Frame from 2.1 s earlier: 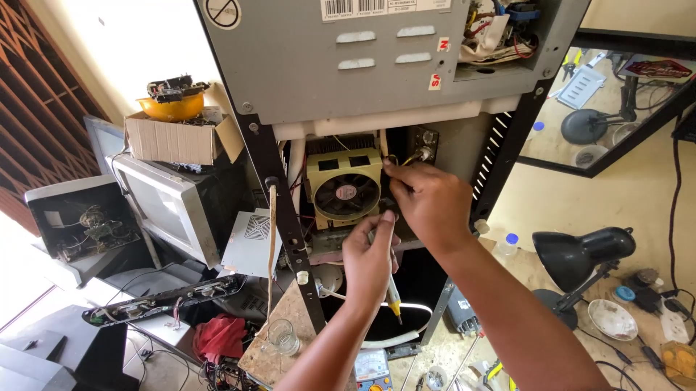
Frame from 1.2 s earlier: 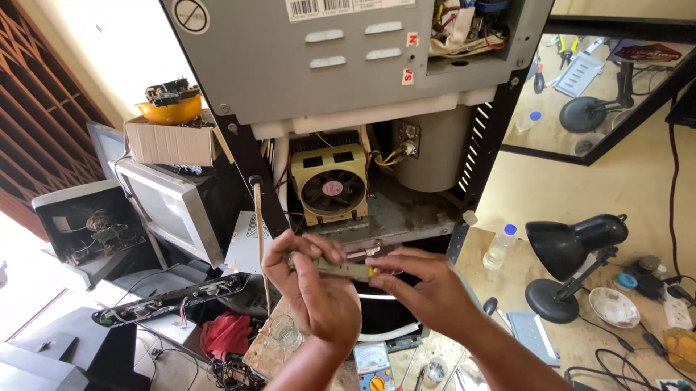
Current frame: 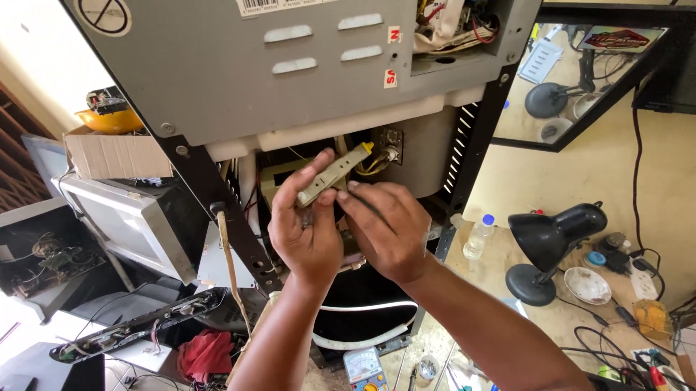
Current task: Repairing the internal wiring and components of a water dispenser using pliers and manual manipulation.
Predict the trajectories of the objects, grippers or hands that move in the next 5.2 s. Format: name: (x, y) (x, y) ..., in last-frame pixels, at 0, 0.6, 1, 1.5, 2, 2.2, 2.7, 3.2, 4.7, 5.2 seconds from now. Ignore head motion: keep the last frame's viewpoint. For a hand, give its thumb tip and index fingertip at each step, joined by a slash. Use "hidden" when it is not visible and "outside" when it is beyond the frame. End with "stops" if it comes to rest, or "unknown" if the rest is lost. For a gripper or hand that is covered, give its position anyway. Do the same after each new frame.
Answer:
left hand: (332, 190)/(316, 173) (323, 202)/(308, 179) (323, 203)/(307, 180) (322, 205)/(309, 183) (321, 205)/(309, 181) (321, 204)/(303, 175) (315, 217)/(303, 185) (315, 214)/(301, 204) unknown
right hand: (344, 197)/(337, 197) (342, 182)/(335, 177) (339, 187)/(332, 181) (341, 185)/(334, 180) (339, 187)/(333, 181) (340, 186)/(334, 182) (326, 211)/(319, 194) (324, 210)/(319, 193) outside outside

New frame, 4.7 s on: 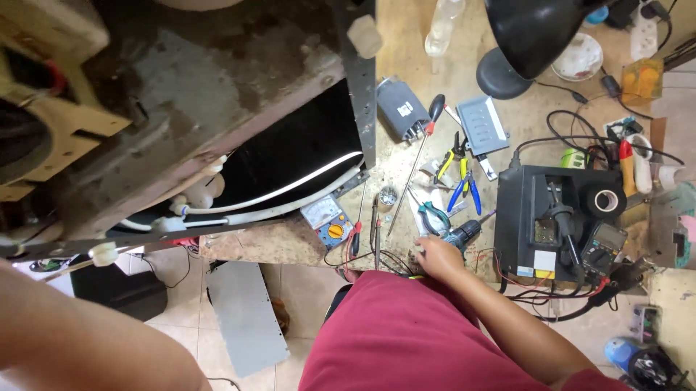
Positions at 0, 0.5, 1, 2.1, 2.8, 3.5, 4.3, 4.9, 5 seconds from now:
right hand: (417, 254)/(417, 246) (465, 209)/(460, 207) (467, 217)/(462, 214) unknown

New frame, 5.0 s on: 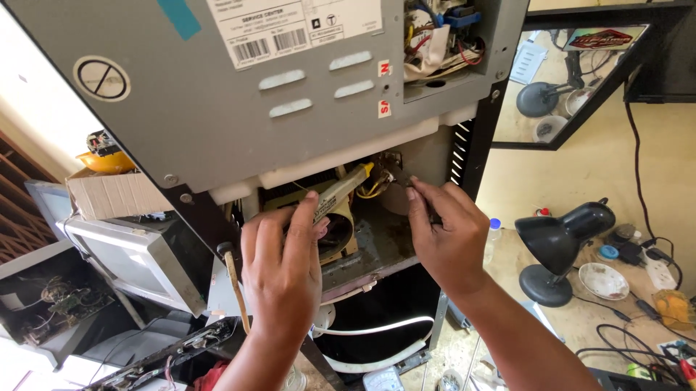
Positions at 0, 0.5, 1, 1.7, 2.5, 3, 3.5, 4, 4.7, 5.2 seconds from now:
left hand: (320, 214)/(313, 198) (330, 218)/(315, 194) (333, 224)/(316, 203) (325, 205)/(330, 189) (321, 210)/(320, 204) (312, 205)/(315, 197) (321, 209)/(312, 200) (332, 209)/(318, 189) (331, 197)/(319, 202) (343, 206)/(315, 195)

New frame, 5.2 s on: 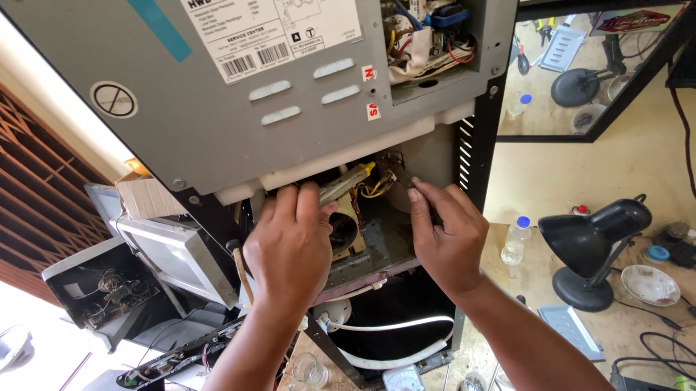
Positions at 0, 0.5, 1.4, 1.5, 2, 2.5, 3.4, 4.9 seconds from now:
gray pen-style tester screwdriver with yellow tip: (338, 187) (335, 189) (343, 184) (342, 185) (345, 185) (343, 188) (347, 185) (353, 183)
left hand: (338, 204)/(312, 193) (337, 207)/(310, 195) (336, 195)/(315, 201) (338, 196)/(318, 199) (341, 199)/(326, 185) (350, 201)/(328, 187) (352, 197)/(336, 182) (356, 194)/(340, 182)

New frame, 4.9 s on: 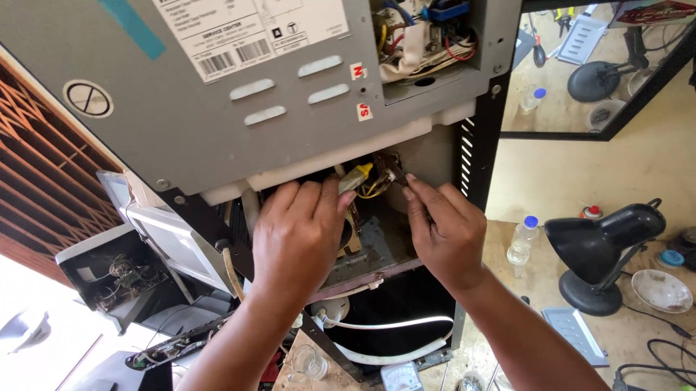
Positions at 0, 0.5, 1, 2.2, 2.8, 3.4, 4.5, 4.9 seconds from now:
gray pen-style tester screwdriver with yellow tip: (348, 182) (346, 186) (346, 182) (333, 195) (328, 196) stops
left hand: (350, 194)/(335, 181) (350, 197)/(337, 183) (349, 197)/(341, 178) (302, 233)/(302, 217) (299, 223)/(297, 211) (318, 239)/(300, 227) (312, 231)/(290, 213) (317, 236)/(295, 221)

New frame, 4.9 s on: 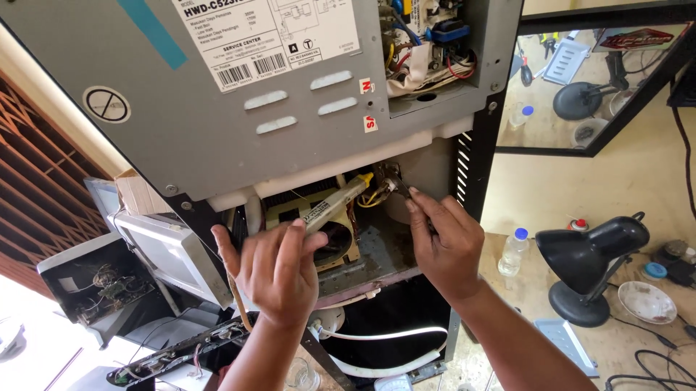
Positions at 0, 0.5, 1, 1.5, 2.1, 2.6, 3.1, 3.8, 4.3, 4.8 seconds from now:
gray pen-style tester screwdriver with yellow tip: (332, 203) (332, 201) (330, 202) (333, 201) (338, 200) (338, 202) (332, 203) (333, 202) (333, 205) (310, 280)
metal tweezers: (406, 191) (406, 192) (406, 192) (408, 192) (407, 193) (406, 193) (407, 194) (408, 194) (407, 194) (459, 241)
left hand: (322, 240)/(300, 225) (293, 225)/(289, 216) (311, 235)/(293, 211) (295, 223)/(303, 208) (314, 234)/(301, 207) (324, 237)/(308, 218) (306, 228)/(301, 228) (313, 230)/(300, 209) (325, 238)/(295, 224) (282, 320)/(270, 304)
right hand: (409, 205)/(415, 189) (408, 205)/(415, 189) (409, 203)/(414, 189) (411, 204)/(416, 189) (410, 203)/(416, 188) (409, 206)/(415, 190) (409, 207)/(416, 190) (410, 207)/(416, 190) (410, 202)/(410, 195) (460, 251)/(466, 240)

